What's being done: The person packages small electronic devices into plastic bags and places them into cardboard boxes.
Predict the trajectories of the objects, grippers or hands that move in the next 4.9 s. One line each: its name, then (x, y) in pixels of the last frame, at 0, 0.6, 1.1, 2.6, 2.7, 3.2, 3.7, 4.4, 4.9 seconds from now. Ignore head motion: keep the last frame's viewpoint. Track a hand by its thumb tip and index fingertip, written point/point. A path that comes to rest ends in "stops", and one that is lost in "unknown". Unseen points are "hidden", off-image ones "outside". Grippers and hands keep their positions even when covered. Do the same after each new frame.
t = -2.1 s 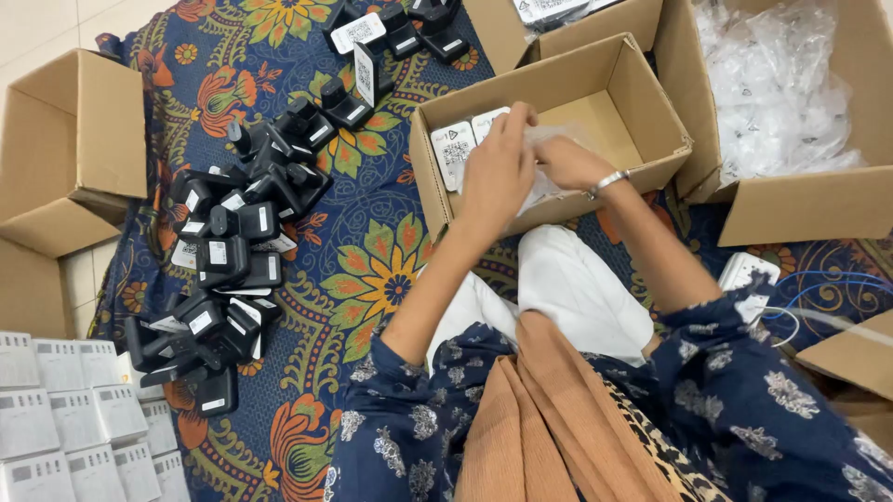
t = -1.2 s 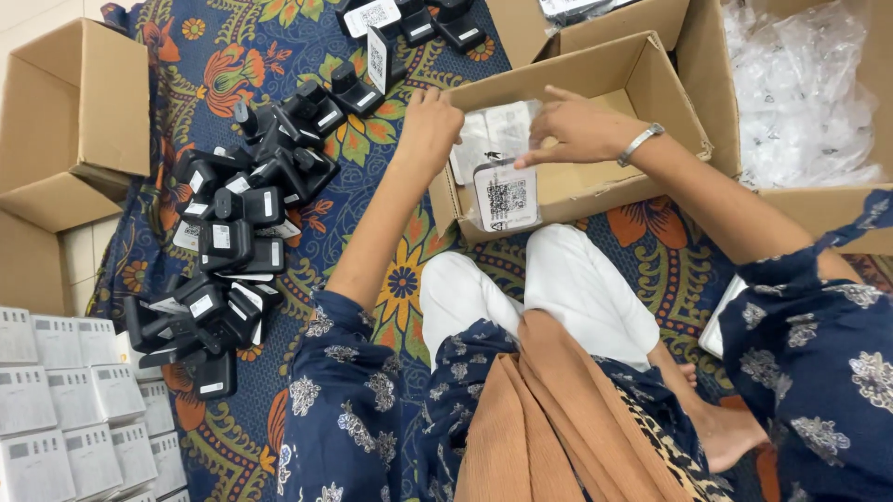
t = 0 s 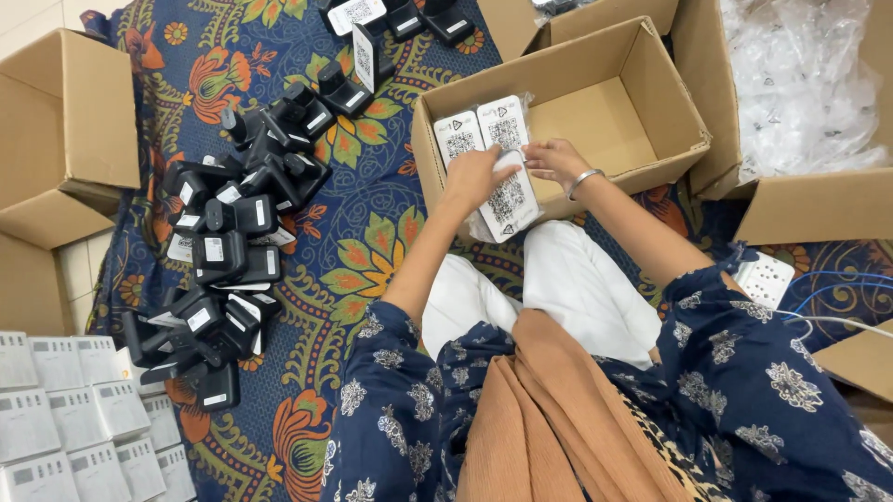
QR code device in clear plastic bag: (508, 199) (573, 116) (566, 116) (544, 116) stops
clear plastic bag: hidden hidden hidden hidden hidden (491, 119) (492, 176) (493, 197) (524, 216)
left hand: (519, 169)/(496, 157) (546, 159)/(537, 146) (545, 168)/(526, 154) (682, 124)/(673, 106) (672, 121)/(658, 99) (440, 160)/(443, 144) (416, 196)/(423, 186) (408, 195)/(420, 185) (431, 194)/(422, 170)
right hand: (525, 148)/(526, 150) (578, 130)/(582, 101) (566, 130)/(565, 104) outside outside (505, 200)/(503, 184) (564, 151)/(574, 146) (576, 180)/(569, 170) (587, 270)/(538, 170)

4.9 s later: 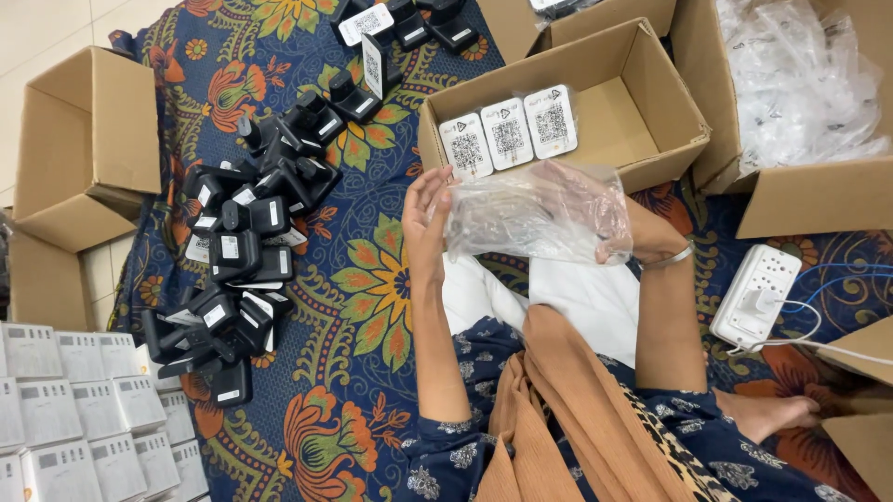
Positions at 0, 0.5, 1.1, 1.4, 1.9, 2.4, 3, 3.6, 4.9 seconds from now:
black device with white QR code face: (375, 67) (375, 67) (375, 67) (375, 67) (375, 67) (375, 67) (375, 67) (374, 25) (545, 177)
clear plastic bag: (534, 212) (568, 247) (576, 248) (526, 214) (454, 208) (408, 199) (358, 178) (351, 186) (480, 150)
left hand: (446, 193)/(437, 170) (467, 158)/(476, 147) (508, 179)/(515, 177) (427, 183)/(428, 190) (392, 181)/(354, 171) (390, 211)/(380, 192) (390, 180)/(380, 167) (382, 188)/(376, 177) (485, 124)/(489, 114)
right hand: (595, 261)/(548, 169) (584, 272)/(522, 200) (535, 271)/(523, 171) (554, 262)/(526, 169) (514, 241)/(501, 156) (431, 232)/(405, 170) (391, 69)/(396, 52) (381, 1)/(390, 17) (591, 190)/(575, 186)

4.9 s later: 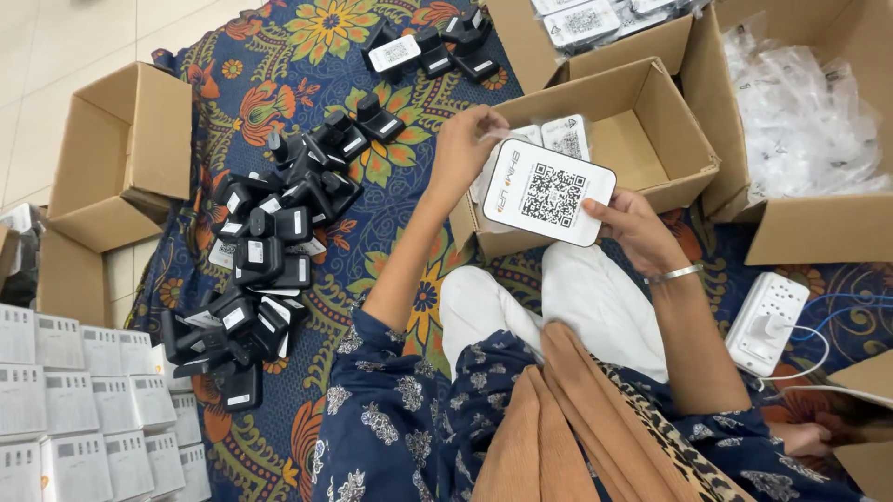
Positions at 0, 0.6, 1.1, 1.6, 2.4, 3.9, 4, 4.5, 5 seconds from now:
black device with white QR code face: (548, 191) (606, 188) (575, 168) (555, 206) (528, 218) (527, 193) (524, 176) (631, 145) (627, 154)
clear plastic bag: (491, 160) (562, 134) (567, 150) (558, 198) (526, 197) (525, 200) (524, 182) (632, 140) (628, 150)
left hand: (497, 137)/(501, 129) (579, 192)/(574, 165) (630, 211)/(649, 185) (556, 173)/(553, 149) (496, 162)/(484, 155) (522, 166)/(504, 163) (511, 153)/(504, 157) (595, 179)/(590, 173) (598, 207)/(590, 196)
right hand: (589, 201)/(575, 198) (628, 205)/(618, 203) (607, 211)/(607, 198) (568, 192)/(567, 184) (561, 201)/(564, 192) (593, 164)/(594, 158) (609, 152)/(606, 157) (639, 143)/(631, 123) (638, 151)/(636, 142)

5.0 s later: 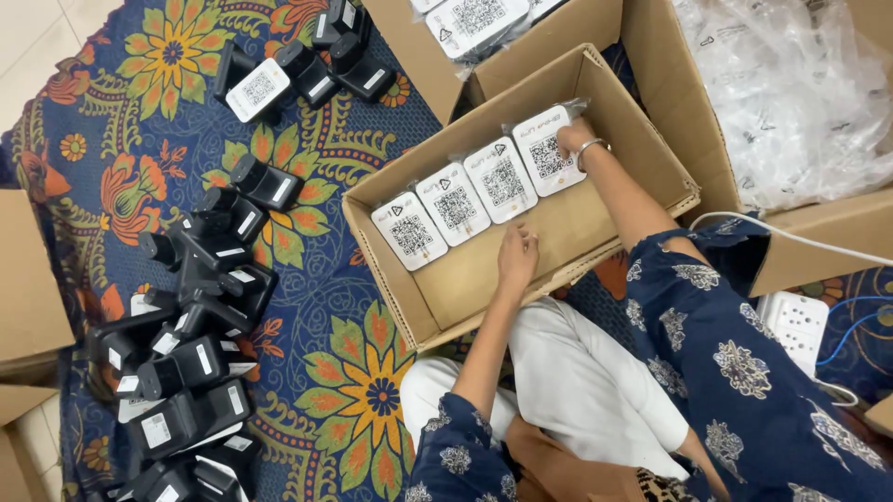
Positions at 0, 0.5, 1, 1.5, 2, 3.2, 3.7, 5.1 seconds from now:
black device with white QR code face: (550, 151) (527, 166) stops
clear plastic bag: (550, 146) (527, 162) stops
clear plastic bag: hidden hidden hidden (627, 38) (428, 235) (421, 413) (480, 444) (400, 417)
left hand: (534, 236)/(522, 224) (590, 187)/(581, 160) (652, 199)/(653, 156) (570, 187)/(577, 178) (398, 310)/(413, 295) (314, 454)/(316, 443) (350, 436)/(350, 421) (283, 399)/(290, 394)
right hand: (560, 149)/(555, 136) (580, 79)/(588, 69) (718, 83)/(719, 57) (615, 120)/(650, 71) (460, 325)/(461, 280) (501, 316)/(507, 321) (494, 453)/(454, 411) (472, 500)/(420, 361)

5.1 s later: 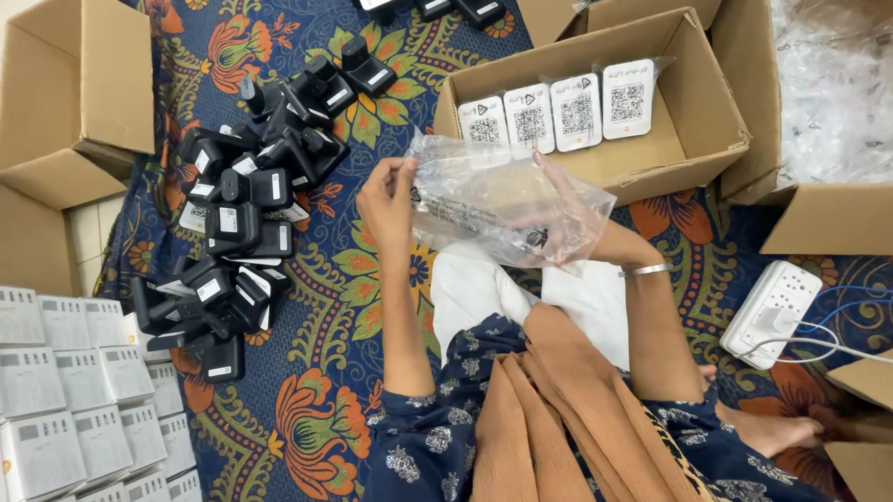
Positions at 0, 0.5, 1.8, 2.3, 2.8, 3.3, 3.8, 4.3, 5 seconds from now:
black device with white QR code face: (480, 10) (480, 10) outside (490, 1) (528, 124) (530, 149) (573, 135) (551, 154) (519, 158)
clear plastic bag: (505, 202) (440, 151) (381, 126) (382, 144) (368, 123) (417, 159) (512, 219) (471, 141) (539, 154)
left hand: (411, 161)/(411, 167) (500, 176)/(450, 140) (422, 115)/(420, 107) (419, 138)/(419, 124) (361, 131)/(357, 113) (388, 162)/(408, 139) (475, 148)/(503, 99) (482, 171)/(516, 112) (600, 206)/(643, 158)
right hand: (550, 275)/(543, 155) (487, 199)/(481, 116) (472, 24)/outside outside (569, 104)/(537, 112) (585, 149)/(550, 142) (635, 151)/(594, 133) (589, 153)/(570, 148) (565, 184)/(555, 174)

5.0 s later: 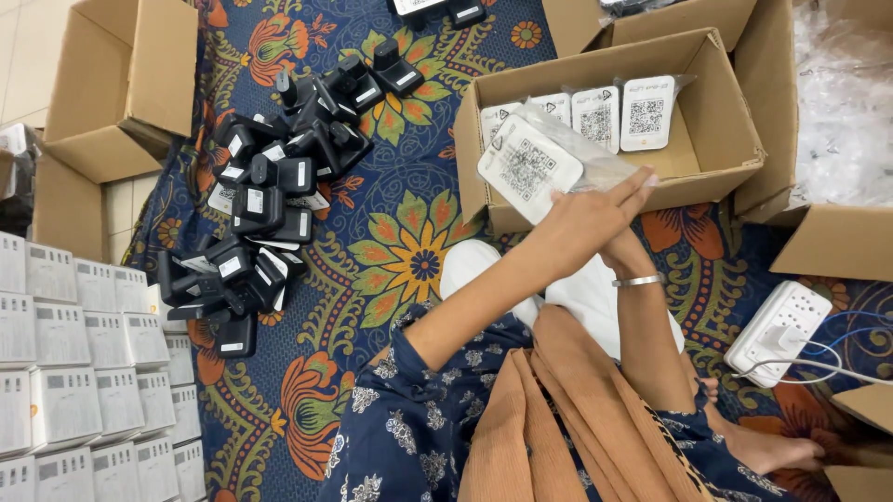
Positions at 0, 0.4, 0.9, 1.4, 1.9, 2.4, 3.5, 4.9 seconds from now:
black device with white QR code face: (532, 167) (554, 182) (534, 203) (547, 205) (541, 204) (545, 193) (530, 172) (520, 166)
clear plastic bag: (551, 163) (554, 171) (534, 180) (546, 182) (542, 192) (541, 198) (532, 169) (522, 163)
left hand: (604, 216)/(647, 173) (561, 181)/(596, 137) (497, 145)/(496, 139) (520, 148)/(512, 142) (549, 149)/(546, 144) (564, 165)/(539, 153) (516, 183)/(519, 149) (693, 153)/(673, 152)
right hand: (574, 193)/(565, 184) (570, 191)/(564, 174) (560, 141)/(569, 158) (601, 126)/(605, 130) (556, 154)/(557, 125) (568, 156)/(565, 153) (541, 184)/(540, 181) (855, 112)/(856, 110)

